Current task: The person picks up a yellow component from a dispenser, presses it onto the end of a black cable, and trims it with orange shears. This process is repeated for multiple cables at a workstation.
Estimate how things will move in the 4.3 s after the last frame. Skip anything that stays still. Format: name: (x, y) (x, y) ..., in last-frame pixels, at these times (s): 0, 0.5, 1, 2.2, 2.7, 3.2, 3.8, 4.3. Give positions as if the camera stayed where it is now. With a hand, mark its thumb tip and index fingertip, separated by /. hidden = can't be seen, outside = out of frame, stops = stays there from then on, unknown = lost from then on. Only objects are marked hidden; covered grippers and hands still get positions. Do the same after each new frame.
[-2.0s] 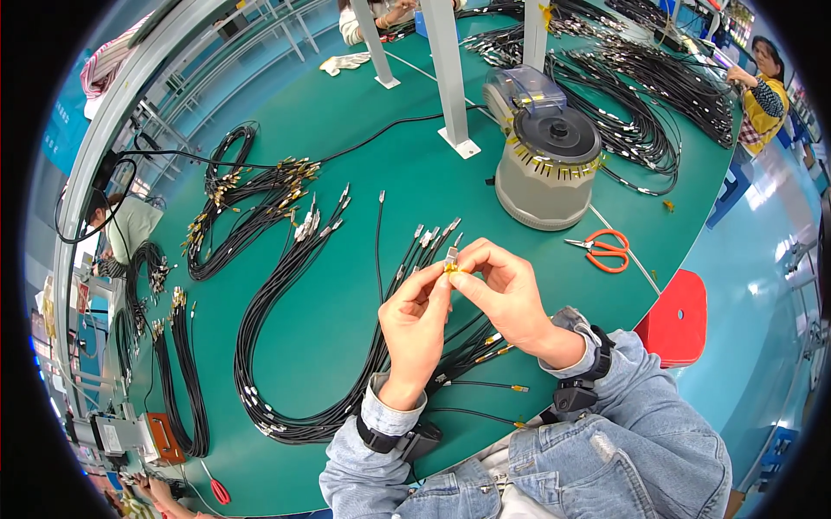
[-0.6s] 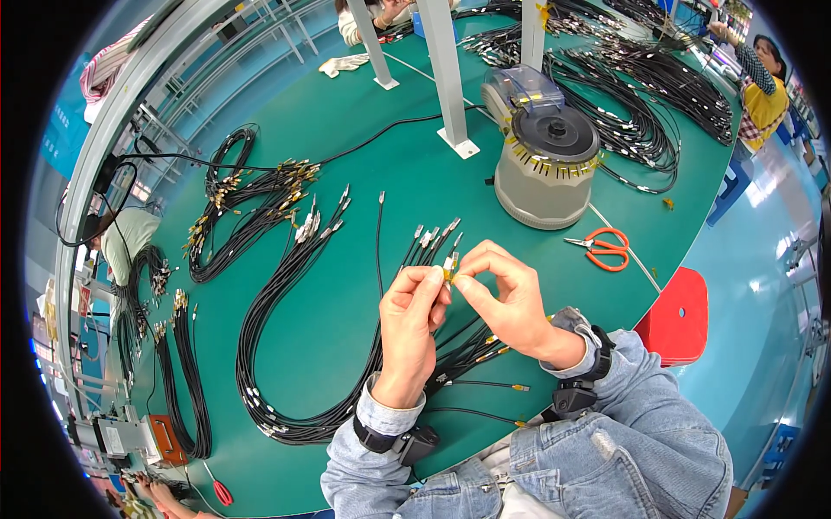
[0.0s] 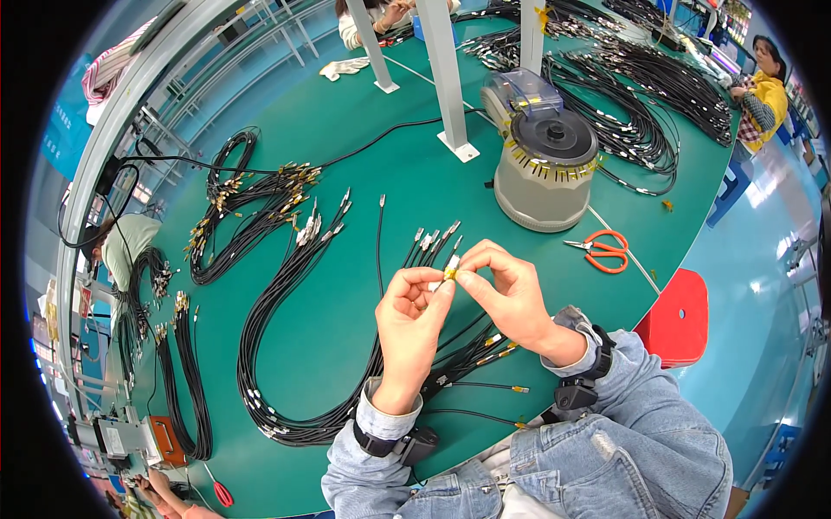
left hand: (446, 281)/(441, 277) (444, 284)/(438, 277) (448, 283)/(440, 273) (453, 286)/(443, 289) (454, 287)/(443, 291) (454, 288)/(443, 290) (457, 291)/(449, 294) (445, 284)/(442, 266)

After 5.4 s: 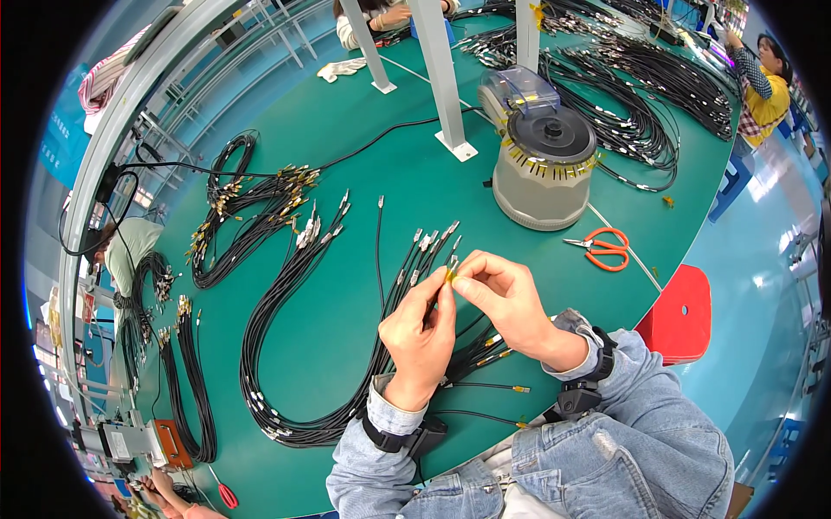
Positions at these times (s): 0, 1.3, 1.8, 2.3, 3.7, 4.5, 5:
black cable with metal connector: (452, 269) (446, 276) (458, 284) (510, 299) (484, 284) (484, 284) hidden
black cable with metal connector: hidden hidden hidden hidden hidden (448, 230) (460, 251)
yellow tape strip: (451, 275) (446, 276) (456, 288) (508, 301) (482, 288) (482, 288) hidden
yellow tape strip: hidden hidden hidden hidden (481, 243) (483, 242) (470, 263)
left hand: (445, 285)/(440, 271) (434, 280)/(454, 300) (438, 289)/(456, 314) (491, 318)/(489, 300) (458, 321)/(454, 312) (442, 253)/(443, 245) (456, 269)/(452, 262)
right hand: (460, 285)/(457, 285) (459, 275)/(453, 278) (459, 286)/(451, 288) (609, 148)/(602, 152) (487, 241)/(487, 249) (493, 242)/(492, 248) (475, 270)/(475, 269)

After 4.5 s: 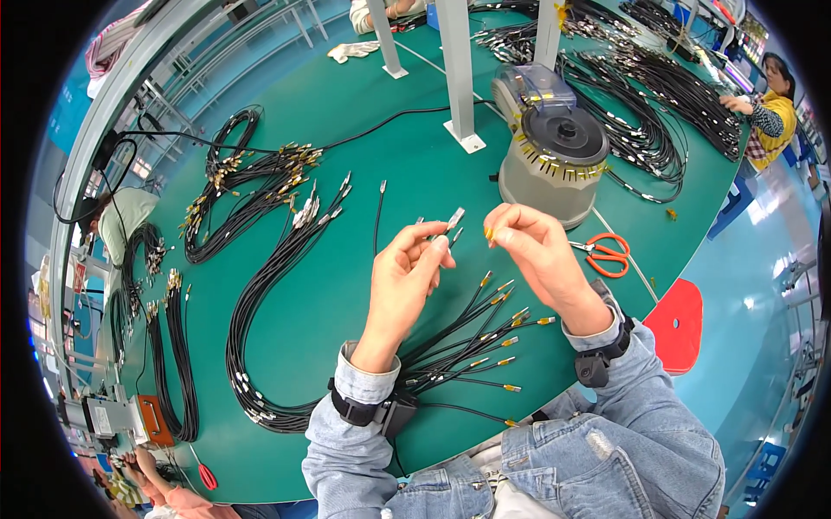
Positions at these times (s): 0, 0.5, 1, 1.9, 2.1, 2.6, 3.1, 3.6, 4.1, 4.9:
black cable with metal connector: (453, 219) (464, 242) (472, 246) stops
yellow tape strip: (490, 235) (475, 256) stops
left hand: (445, 242)/(447, 235) (459, 260)/(455, 253) (463, 269)/(459, 261) (467, 270)/(463, 260) (466, 269)/(464, 262) (454, 256)/(462, 258) (458, 262)/(465, 254) stops
right hand: (499, 236)/(498, 242) (479, 263)/(479, 262) stops

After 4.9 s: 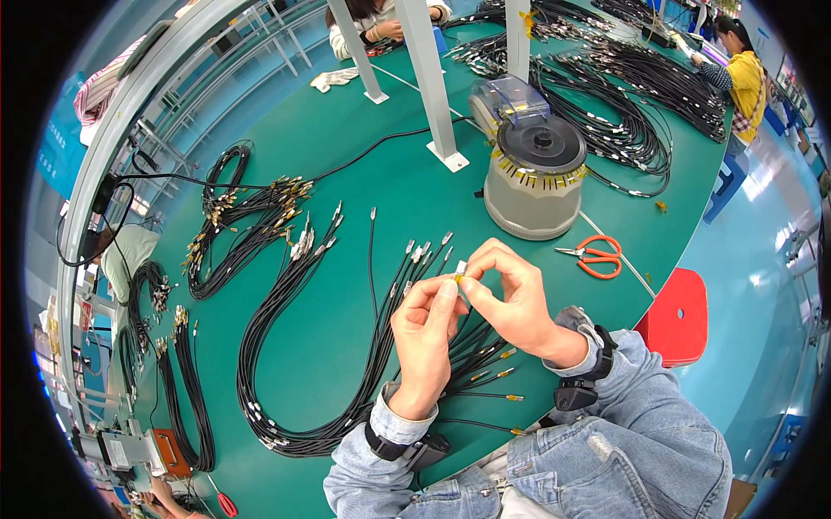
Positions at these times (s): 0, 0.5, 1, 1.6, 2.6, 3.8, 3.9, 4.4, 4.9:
black cable with metal connector: (460, 270) (455, 273) (457, 265) (450, 266) (461, 271) (517, 307) (524, 313) (514, 297) (514, 297)
yellow tape strip: (458, 279) (454, 282) (454, 274) (454, 275) (457, 279) (515, 308) (522, 314) (512, 298) (512, 298)
yellow tape strip: hidden hidden hidden hidden hidden hidden hidden (580, 168) (535, 196)
left hand: (449, 285)/(455, 278) (441, 283)/(448, 284) (450, 289)/(441, 264) (446, 286)/(440, 269) (442, 285)/(456, 292) (494, 314)/(494, 312) (501, 327)/(498, 316) (408, 313)/(402, 305) (401, 314)/(393, 312)
right hand: (466, 285)/(470, 283) (464, 290)/(467, 288) (467, 284)/(463, 280) (464, 286)/(461, 285) (464, 286)/(467, 286) (562, 193)/(551, 191) (596, 165)/(586, 165) (584, 161)/(580, 168) (546, 191)/(542, 200)

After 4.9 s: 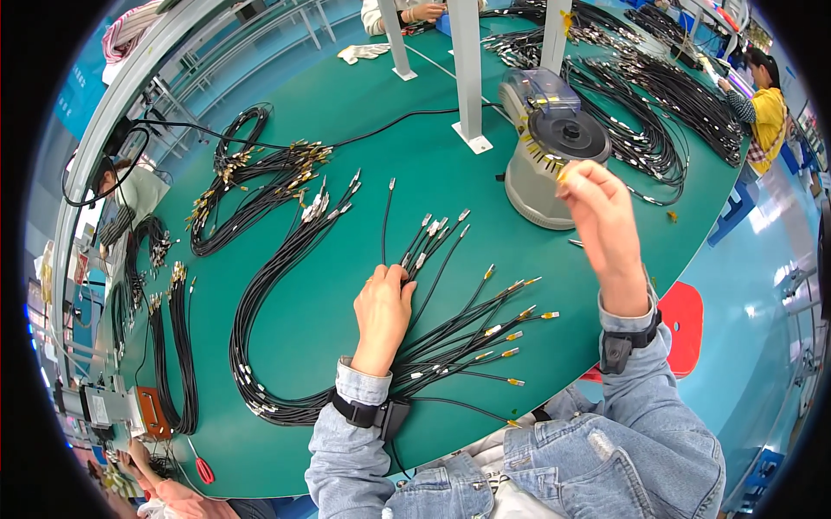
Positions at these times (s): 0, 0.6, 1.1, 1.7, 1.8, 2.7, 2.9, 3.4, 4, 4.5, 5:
black cable with metal connector: hidden (444, 274) (446, 287) (448, 289) (447, 288) (428, 271) (426, 270) (432, 275) (433, 275) (430, 277) (425, 276)
yellow tape strip: (562, 182) (456, 251) (450, 266) (452, 266) (452, 266) (443, 277) (443, 278) (430, 283) stops
left hand: (410, 287)/(402, 284) (433, 291)/(435, 285) (441, 296)/(437, 292) (444, 296)/(440, 294) (443, 296)/(439, 294) (422, 283)/(428, 271) (420, 283)/(426, 272) (425, 288)/(432, 283) (426, 288)/(434, 283) (421, 285)/(431, 295) (414, 283)/(427, 294)
right hand: (573, 178)/(568, 186) (457, 270)/(457, 258) (451, 281)/(453, 270) (452, 281)/(456, 272) (452, 281)/(454, 271) (447, 286)/(446, 283) (446, 286)/(446, 285) (436, 289)/(438, 291) unknown

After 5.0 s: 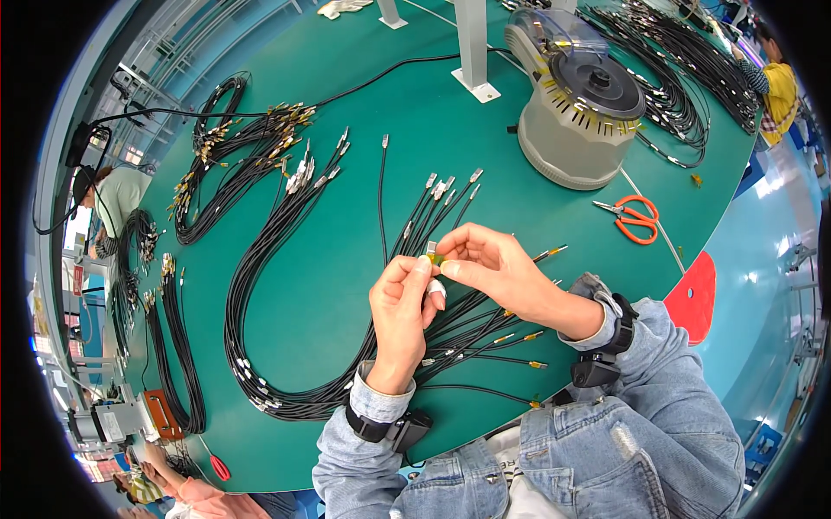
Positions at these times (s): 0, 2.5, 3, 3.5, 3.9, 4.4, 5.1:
black cable with metal connector: (431, 250) (440, 252) (442, 253) (444, 268) (498, 291) stops
yellow tape strip: (435, 259) (439, 260) (439, 263) (443, 272) (495, 292) stops
yellow tape strip: hidden hidden hidden hidden hidden (632, 125) (642, 104)
left hand: (419, 259)/(435, 271) (432, 270)/(441, 275) (429, 270)/(446, 280) (432, 273)/(450, 295) (481, 299)/(478, 291) (428, 266)/(423, 257) (452, 248)/(440, 242)
right hand: (447, 260)/(441, 260) (449, 262)/(448, 266) (449, 261)/(449, 267) (450, 263)/(441, 273) (631, 131)/(619, 130) (639, 118)/(631, 128) (650, 109)/(644, 117)

